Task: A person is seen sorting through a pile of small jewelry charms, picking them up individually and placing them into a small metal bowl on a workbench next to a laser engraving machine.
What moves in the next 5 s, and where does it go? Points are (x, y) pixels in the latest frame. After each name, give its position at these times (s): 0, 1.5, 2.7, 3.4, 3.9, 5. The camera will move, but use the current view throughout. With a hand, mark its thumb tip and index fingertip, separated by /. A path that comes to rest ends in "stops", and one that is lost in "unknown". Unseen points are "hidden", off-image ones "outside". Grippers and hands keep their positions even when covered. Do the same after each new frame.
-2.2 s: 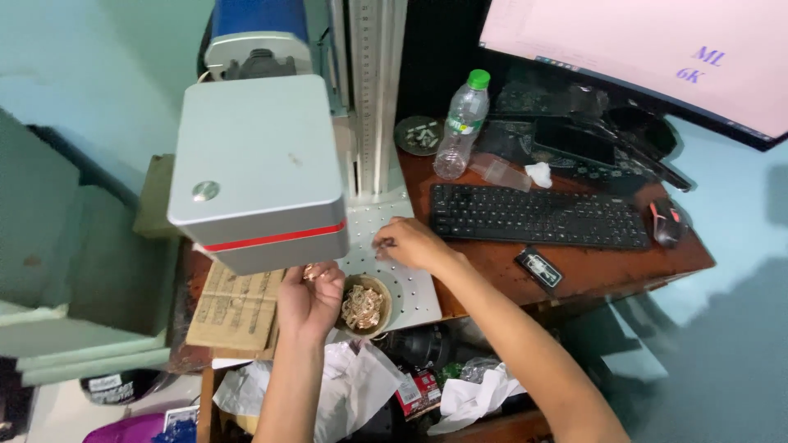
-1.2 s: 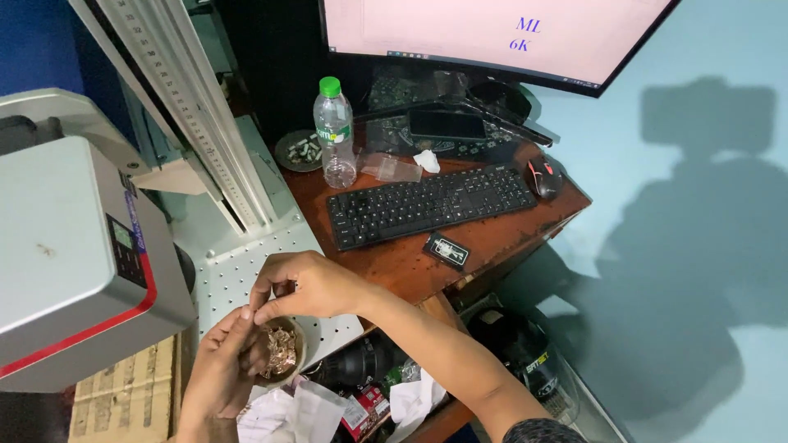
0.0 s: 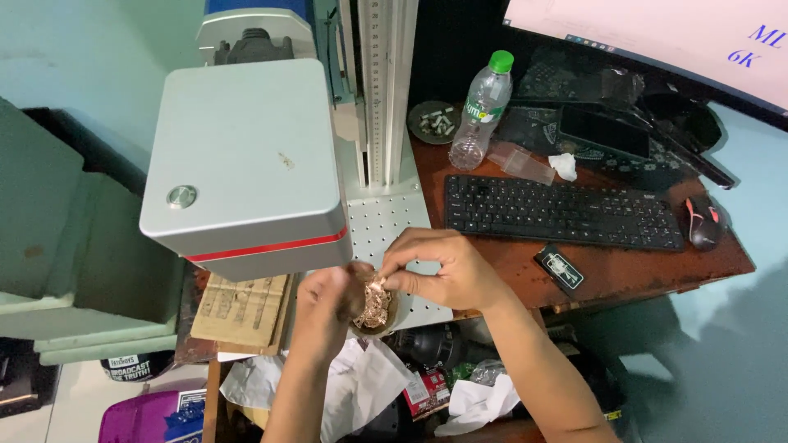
handful of rose-gold charms: hidden hidden (338, 311) (320, 279) (345, 278) (323, 289)
small rose-gold charm: hidden (372, 258) (384, 296) (383, 275) hidden hidden
left hand: (345, 263)/(360, 293) (353, 255)/(365, 289) (374, 298)/(371, 314) (308, 241)/(327, 251) (306, 247)/(353, 228) (361, 258)/(365, 270)
right hand: (380, 286)/(380, 276) (383, 262)/(367, 251) (391, 298)/(384, 288) (385, 275)/(378, 272) (360, 294)/(355, 267) (374, 273)/(364, 265)

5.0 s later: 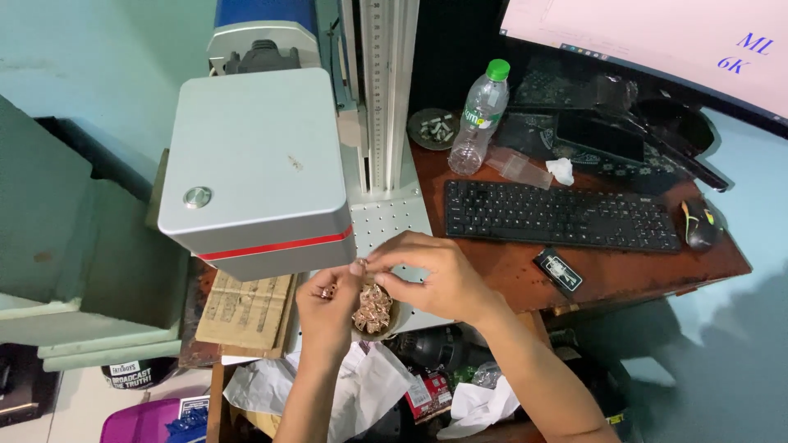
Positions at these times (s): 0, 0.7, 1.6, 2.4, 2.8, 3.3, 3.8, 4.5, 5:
handful of rose-gold charms: (326, 293) (333, 325) (344, 280) hidden hidden (328, 292) (335, 304) (338, 315) (341, 292)
small rose-gold charm: (364, 263) (385, 316) hidden hidden hidden hidden hidden hidden hidden
small rose-gold charm: hidden hidden hidden (373, 245) (360, 252) (369, 276) (375, 295) (387, 323) (383, 287)
left hand: (363, 263)/(367, 274) (378, 310)/(376, 323) (323, 246)/(356, 240) (342, 249)/(349, 282) (350, 256)/(356, 252) (359, 274)/(362, 291) (371, 300)/(357, 315) (396, 331)/(376, 333) (315, 243)/(334, 268)
right hand: (376, 277)/(367, 268) (385, 307)/(383, 306) (367, 292)/(360, 273) (374, 251)/(377, 244) (375, 262)/(367, 248) (380, 288)/(373, 270) (387, 303)/(377, 289) (389, 317)/(381, 316) (386, 288)/(381, 285)

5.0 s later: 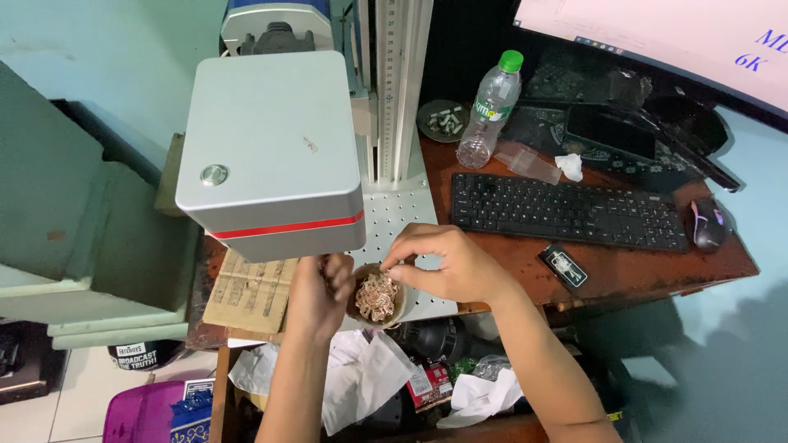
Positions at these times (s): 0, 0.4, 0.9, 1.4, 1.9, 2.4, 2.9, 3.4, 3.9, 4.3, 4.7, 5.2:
handful of rose-gold charms: (345, 276) (346, 263) (357, 272) (351, 275) (345, 279) (346, 287) (344, 275) (342, 264) (344, 276) (345, 285) (347, 296) (355, 289)
small rose-gold charm: hidden hidden (370, 266) (381, 263) (383, 264) (393, 280) (393, 263) hidden hidden hidden hidden hidden
small rose-gold charm: hidden hidden hidden hidden hidden hidden hidden hidden (376, 255) (390, 268) (383, 276) (390, 271)
left hand: (319, 228)/(337, 253) (298, 229)/(358, 217) (338, 235)/(380, 221) (377, 258)/(381, 260) (385, 267)/(382, 272) (391, 284)/(385, 281) (350, 245)/(357, 270) (302, 231)/(346, 213) (358, 241)/(373, 254) (387, 266)/(390, 279) (373, 271)/(378, 287) (347, 252)/(364, 275)
right hand: (389, 273)/(385, 270) (375, 279)/(371, 267) (379, 273)/(374, 263) (389, 270)/(387, 267) (389, 267)/(384, 263) (394, 280)/(389, 244) (397, 260)/(393, 243) (373, 271)/(366, 260) (380, 253)/(372, 249) (395, 274)/(386, 263) (387, 277)/(387, 270) (388, 272)/(389, 267)

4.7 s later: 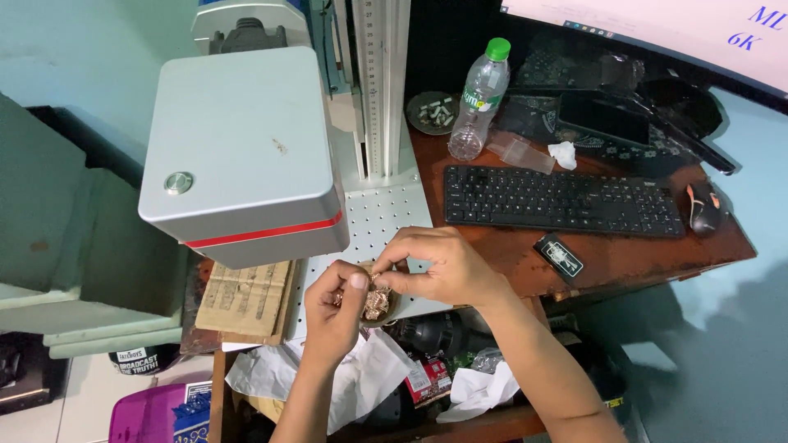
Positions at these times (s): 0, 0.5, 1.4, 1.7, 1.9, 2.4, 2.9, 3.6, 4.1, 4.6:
handful of rose-gold charms: (336, 299) (345, 291) (358, 279) (355, 280) (350, 281) (338, 284) (324, 288) (336, 300) (336, 302) (304, 274)
small rose-gold charm: hidden hidden hidden hidden hidden (369, 269) (365, 269) (375, 287) (378, 287) (367, 278)
left hand: (362, 273)/(368, 289) (335, 255)/(354, 277) (326, 244)/(378, 225) (349, 245)/(378, 236) (363, 240)/(365, 277) (357, 262)/(355, 286) (352, 270)/(349, 292) (367, 289)/(360, 305) (368, 291)/(367, 300) (284, 242)/(303, 271)
right hand: (375, 280)/(374, 272) (375, 275)/(377, 269) (368, 278)/(355, 265) (360, 274)/(355, 264) (373, 265)/(365, 258) (381, 276)/(372, 262) (380, 275)/(368, 263) (381, 278)/(373, 283) (380, 275)/(375, 281) (369, 276)/(370, 273)

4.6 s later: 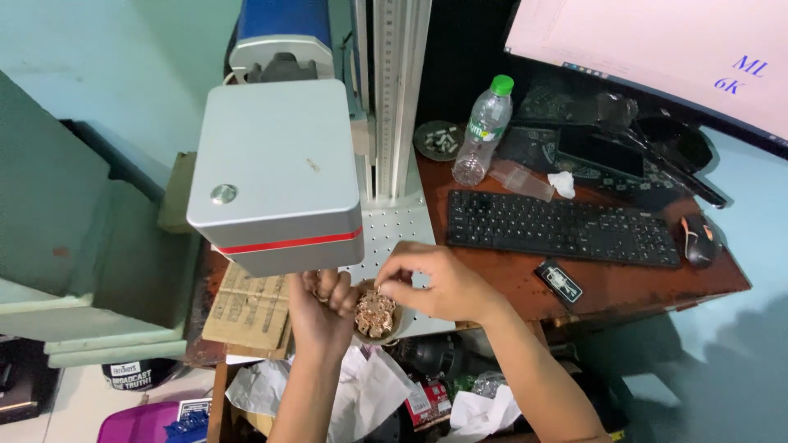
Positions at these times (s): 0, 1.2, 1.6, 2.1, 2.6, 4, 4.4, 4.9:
handful of rose-gold charms: (315, 285) (345, 285) (352, 287) (351, 288) hidden (343, 302) (345, 315) (313, 283)
small rose-gold charm: hidden hidden (367, 266) (372, 264) (376, 268) (384, 284) (388, 309) (381, 291)
left hand: (298, 254)/(314, 283) (304, 251)/(345, 227) (340, 249)/(368, 231) (352, 247)/(373, 237) (368, 255)/(379, 278) (379, 289)/(378, 296) (387, 314)/(380, 319) (286, 248)/(305, 273)
right hand: (380, 288)/(381, 286) (364, 278)/(354, 271) (376, 266)/(371, 268) (384, 265)/(370, 261) (388, 270)/(375, 267) (390, 278)/(385, 279) (390, 300)/(386, 303) (387, 289)/(386, 288)

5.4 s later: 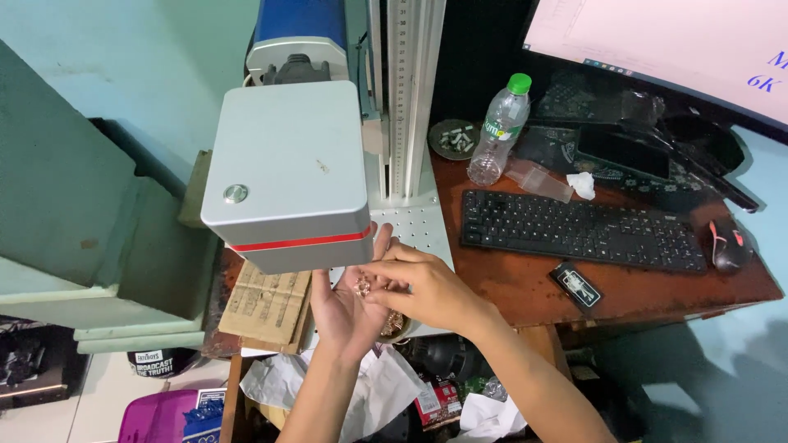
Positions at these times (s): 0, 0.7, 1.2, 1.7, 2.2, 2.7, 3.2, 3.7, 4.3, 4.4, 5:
small rose-gold charm: hidden (367, 297) (385, 275) (380, 265) (382, 266) (387, 276) (388, 288) (386, 297) (392, 288) (395, 285) (399, 284)
left hand: (317, 253)/(372, 231) (340, 250)/(388, 235) (382, 268)/(389, 280) (369, 259)/(380, 265) (380, 267)/(381, 271) (385, 281)/(382, 283) (383, 288)/(378, 302) (380, 296)/(378, 308) (380, 285)/(385, 294) (371, 278)/(379, 280) (394, 299)/(395, 290)
right hand: (368, 301)/(362, 274) (372, 303)/(369, 294) (386, 280)/(385, 273) (383, 279)/(375, 259) (389, 271)/(385, 262) (393, 279)/(385, 269) (392, 287)/(385, 284) (392, 287)/(386, 295) (396, 277)/(394, 283) (401, 269)/(399, 276) (399, 266)/(400, 279)

